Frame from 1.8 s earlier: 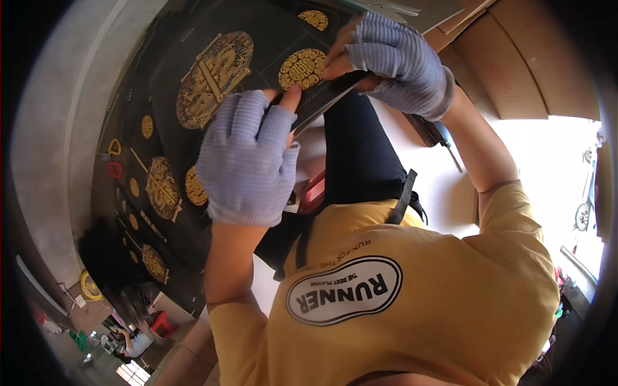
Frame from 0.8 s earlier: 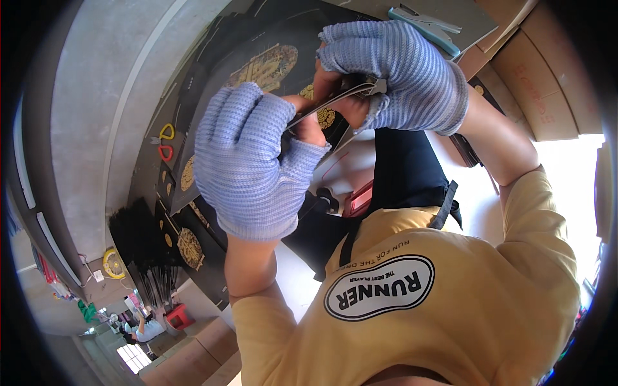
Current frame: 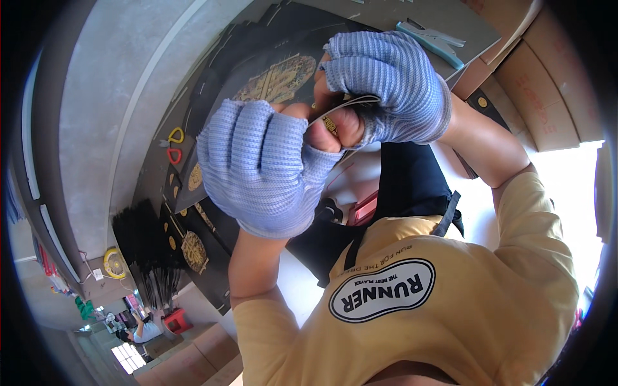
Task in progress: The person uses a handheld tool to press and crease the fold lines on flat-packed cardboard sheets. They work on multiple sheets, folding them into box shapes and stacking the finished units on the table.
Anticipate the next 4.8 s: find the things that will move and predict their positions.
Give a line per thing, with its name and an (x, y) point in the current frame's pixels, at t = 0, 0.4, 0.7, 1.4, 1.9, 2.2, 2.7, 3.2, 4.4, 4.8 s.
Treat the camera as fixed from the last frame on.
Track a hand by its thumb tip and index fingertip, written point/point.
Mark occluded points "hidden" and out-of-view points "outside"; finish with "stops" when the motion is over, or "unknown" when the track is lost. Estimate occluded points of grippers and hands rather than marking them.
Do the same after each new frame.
light blue plier stapler: (431, 42) (431, 42) (431, 42) (435, 51) (439, 128) (418, 141) (406, 145) (387, 183) (392, 41) (389, 39)
black cardboard sheet with gold emblems: (275, 85) (288, 109) (298, 117) (309, 129) (308, 137) (308, 139) (310, 136) (334, 140) (254, 168) (202, 206)
left hand: (318, 114)/(298, 111) (299, 201)/(294, 202) (237, 213)/(239, 201) (335, 105)/(322, 73) (339, 104)/(327, 79) (344, 105)/(328, 79) (346, 101)/(329, 76) (356, 81)/(336, 58) (240, 202)/(234, 184) (315, 199)/(300, 187)
right hand: (335, 139)/(318, 89) (376, 146)/(347, 96) (373, 149)/(353, 139) (446, 69)/(456, 48) (445, 157)/(433, 144) (423, 169)/(419, 164) (413, 165)/(420, 170) (399, 214)/(394, 204) (402, 53)/(410, 33) (398, 50)/(410, 30)

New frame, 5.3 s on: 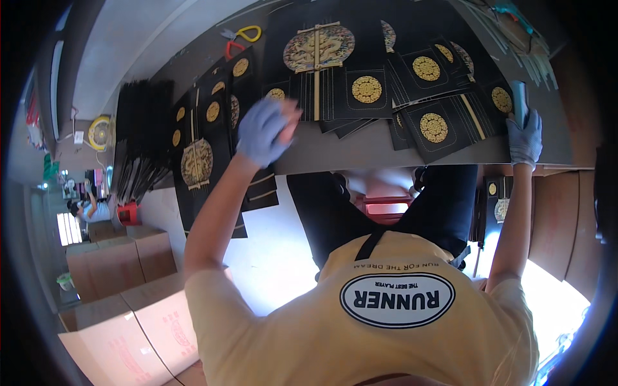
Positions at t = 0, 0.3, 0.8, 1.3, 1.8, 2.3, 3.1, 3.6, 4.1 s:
light blue plier stapler: (519, 104) (548, 150) (479, 191) (463, 190) (495, 187) (418, 217) (471, 213) (562, 124) (487, 191)
black cardboard sheet with gold emblems: (319, 50) (334, 59) (379, 117) (375, 117) (407, 131) (407, 128) (408, 119) (453, 131) (402, 82)
left hand: (298, 126)/(298, 110) (378, 89)/(389, 65) (433, 137)/(442, 108) (437, 137)/(443, 109) (464, 127)/(464, 97) (465, 128)/(464, 98) (467, 122)/(463, 91) (439, 178)/(461, 147) (442, 118)/(441, 84)
right hand: (512, 113)/(529, 107) (523, 151)/(534, 138) (464, 211)/(464, 199) (448, 205)/(453, 213) (475, 203)/(474, 202) (407, 238)/(413, 236) (461, 226)/(457, 206) (541, 140)/(545, 116) (471, 209)/(470, 196)

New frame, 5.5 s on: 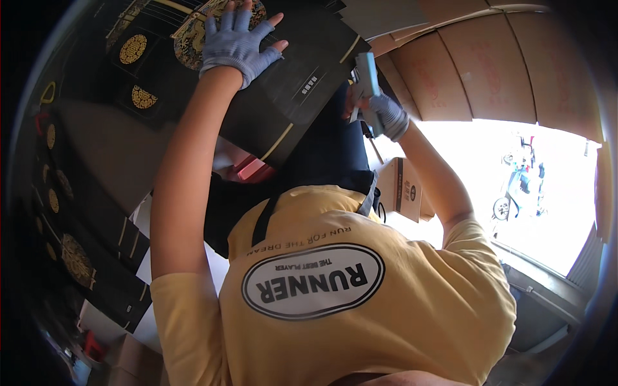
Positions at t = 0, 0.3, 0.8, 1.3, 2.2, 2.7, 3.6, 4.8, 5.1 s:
light blue plier stapler: (366, 82) (310, 139) (300, 143) (327, 120) (314, 125) (263, 135) (167, 174) (218, 198) (150, 201)
black cardboard sheet with gold emblems: (227, 43) (233, 62) (254, 66) (196, 71) (87, 153) (97, 195) (139, 219) (108, 206) (100, 202)
stack of black cardboard sheets: (77, 253) (77, 253) (77, 253) (77, 253) (77, 253) (88, 255) (136, 230) (151, 202) (96, 212)
left hand: (282, 42)/(274, 13) (281, 42)/(272, 13) (283, 41)/(273, 12) (288, 164)/(272, 100) (119, 273)/(104, 264) (82, 306)/(94, 309) (158, 304)/(138, 294) (206, 260)/(195, 263) (166, 297)/(153, 300)
right hand: (358, 104)/(345, 96) (311, 172)/(301, 160) (299, 172)/(295, 169) (326, 143)/(316, 143) (310, 124)/(299, 130) (273, 166)/(256, 155) (190, 201)/(171, 188) (232, 205)/(224, 202) (162, 230)/(144, 213)

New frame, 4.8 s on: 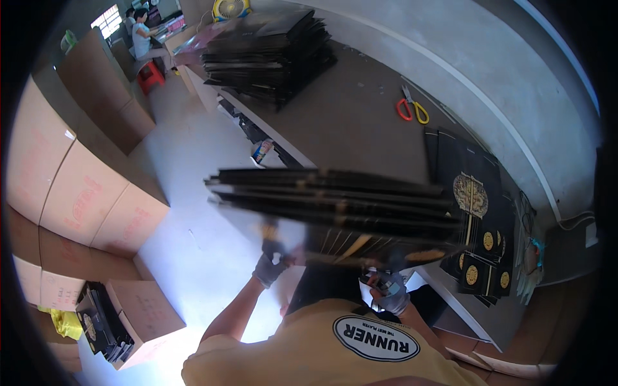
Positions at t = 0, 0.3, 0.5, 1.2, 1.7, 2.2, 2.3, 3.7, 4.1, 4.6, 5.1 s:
light blue plier stapler: (375, 280) (408, 243) (384, 125) (398, 220) (377, 284) (432, 327) (431, 338) (405, 319) (401, 315) (438, 344) (441, 328)
black cardboard sheet with gold emblems: (345, 176) (349, 169) (329, 34) (243, 24) hidden hidden hidden hidden hidden hidden hidden
stack of black cardboard sheets: (333, 212) (342, 164) (323, 48) (243, 31) (293, 45) stops
black cardboard sheet with gold emblems: (469, 195) (469, 195) (469, 195) (469, 195) (469, 195) (460, 194) (459, 202) (442, 269) (444, 264) (447, 263) (451, 262)
left hand: (290, 264)/(286, 253) (280, 227)/(271, 210) (243, 105)/(225, 84) (209, 43)/(205, 40) (299, 17)/(293, 2) (483, 228)/(491, 206) (480, 240)/(486, 217) (475, 280)/(485, 265) (474, 280)/(484, 264) unknown
right hand: (370, 291)/(371, 285) (385, 249)/(387, 232) (374, 117)/(367, 108) (383, 233)/(379, 229) (362, 304)/(359, 287) (410, 332)/(418, 323) (412, 341)/(420, 331) (391, 329)/(390, 327) (392, 322)/(391, 322) (424, 346)/(429, 329) (443, 330)/(440, 309)

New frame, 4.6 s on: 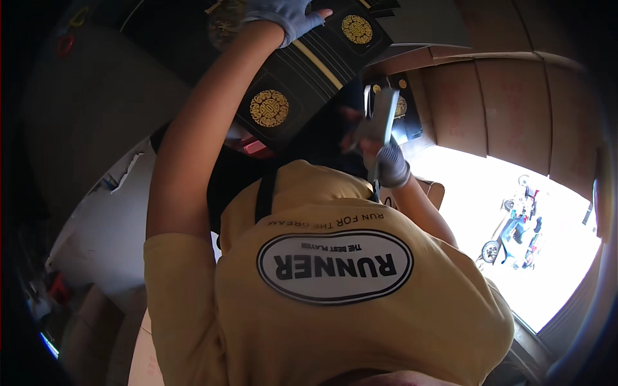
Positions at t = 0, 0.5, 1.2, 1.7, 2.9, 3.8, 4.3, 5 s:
light blue plier stapler: (380, 121) (359, 101) (443, 56) (362, 106) (396, 61) (335, 138) (333, 131) (358, 89)
black cardboard sheet with gold emblems: (265, 36) (263, 32) (266, 38) outside (256, 15) (173, 48) (92, 108) (92, 108)
black cardboard sheet with gold emblems: hidden hidden outside hidden hidden hidden outside (252, 9)
right hand: (364, 145)/(350, 111) (364, 107)/(332, 79) (443, 63)/(427, 44) (353, 136)/(342, 112) (387, 90)/(384, 92) (325, 165)/(324, 147) (328, 158)/(321, 137) (344, 113)/(345, 105)

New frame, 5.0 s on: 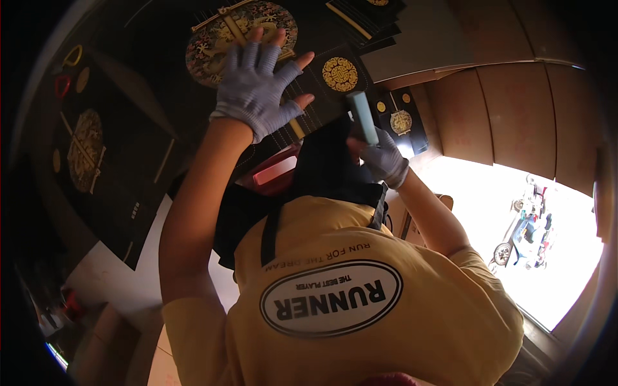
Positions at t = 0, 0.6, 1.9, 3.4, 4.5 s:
light blue plier stapler: (362, 119) (384, 128) (471, 85) (403, 123) (356, 162)
black cardboard sheet with gold emblems: (243, 48) (276, 53) (308, 63) (282, 53) (145, 86)
left hand: (305, 94)/(311, 51) (330, 75)/(334, 38) (315, 91)/(333, 56) (322, 35)/(295, 1) (168, 80)/(159, 56)
right hand: (350, 146)/(350, 137) (370, 155)/(365, 143) (461, 85)/(450, 70) (389, 147)/(380, 141) (341, 182)/(334, 169)

